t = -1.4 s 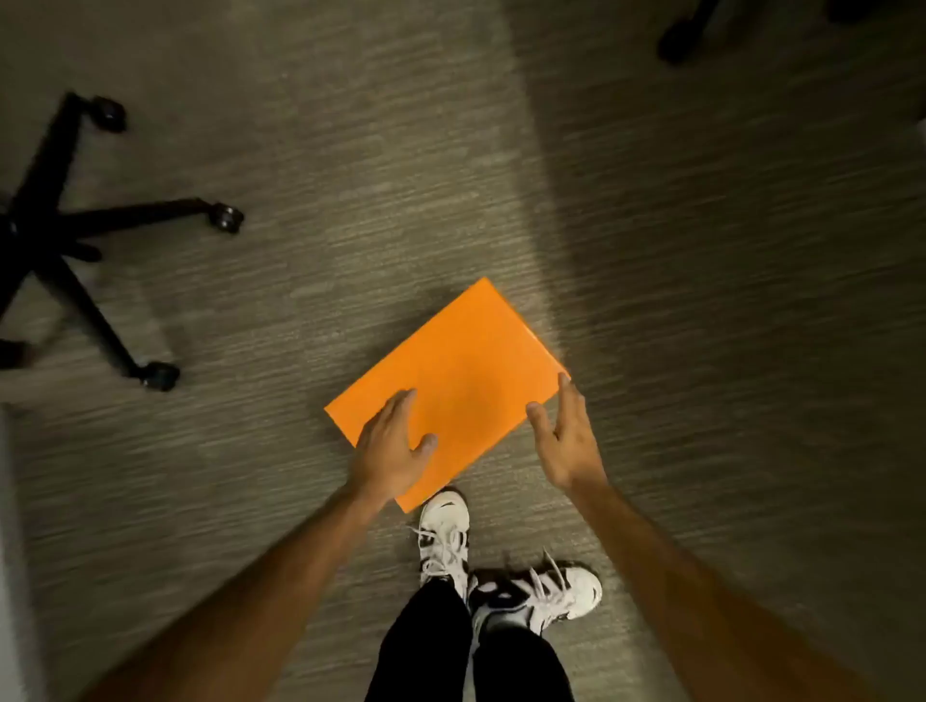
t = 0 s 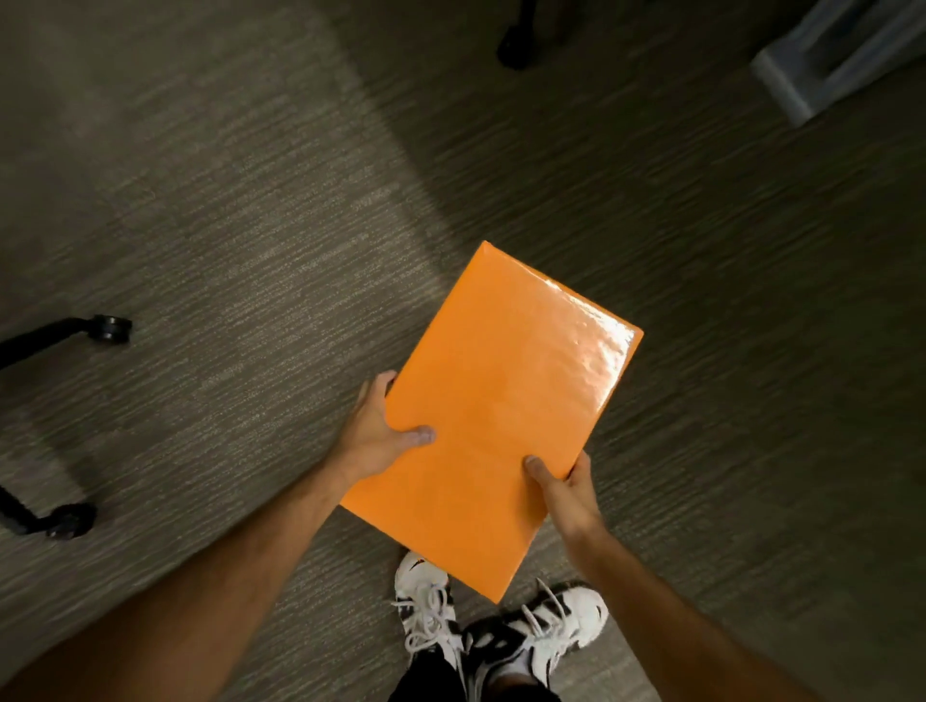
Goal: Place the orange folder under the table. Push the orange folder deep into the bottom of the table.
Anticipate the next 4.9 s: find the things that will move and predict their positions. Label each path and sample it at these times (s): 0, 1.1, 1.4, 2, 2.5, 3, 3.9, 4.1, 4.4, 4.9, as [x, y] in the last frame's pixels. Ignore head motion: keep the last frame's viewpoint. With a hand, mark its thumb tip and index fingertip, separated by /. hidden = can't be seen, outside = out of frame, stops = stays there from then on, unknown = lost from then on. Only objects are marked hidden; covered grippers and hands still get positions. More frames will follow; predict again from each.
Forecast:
orange box-shaped folder: [492, 415] [860, 254] [848, 235] [847, 234] [859, 227] [866, 209] [893, 150] [893, 149] [893, 140] [902, 131]
left hand: [438, 427]/[399, 372] [787, 218]/[787, 192] [800, 199]/[805, 180] [817, 192]/[811, 156] [780, 212]/[762, 207] [799, 197]/[771, 193] [831, 139]/[808, 139] [824, 137]/[800, 128] [822, 127]/[803, 115] [831, 115]/[814, 104]
right hand: [527, 460]/[558, 444] [869, 301]/[897, 307] [863, 268]/[884, 283] [920, 261]/outside [846, 288]/[873, 310] [854, 268]/[861, 286] [886, 203]/[892, 219] [888, 197]/[925, 211] [888, 187]/outside [894, 175]/outside

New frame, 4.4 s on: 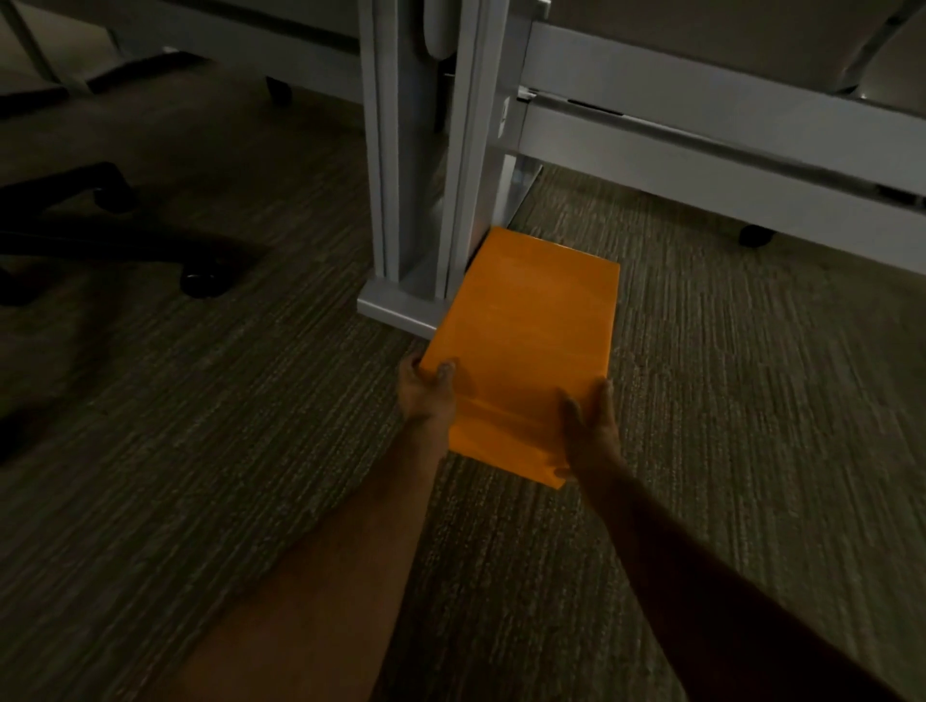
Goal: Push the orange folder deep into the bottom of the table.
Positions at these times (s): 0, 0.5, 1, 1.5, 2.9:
left hand: [450, 361]/[424, 354] [451, 342]/[428, 336] [454, 336]/[429, 331] [448, 349]/[430, 341] [458, 413]/[470, 344]
right hand: [565, 393]/[609, 377] [559, 375]/[603, 360] [561, 369]/[607, 356] [559, 395]/[601, 367] [527, 446]/[551, 363]

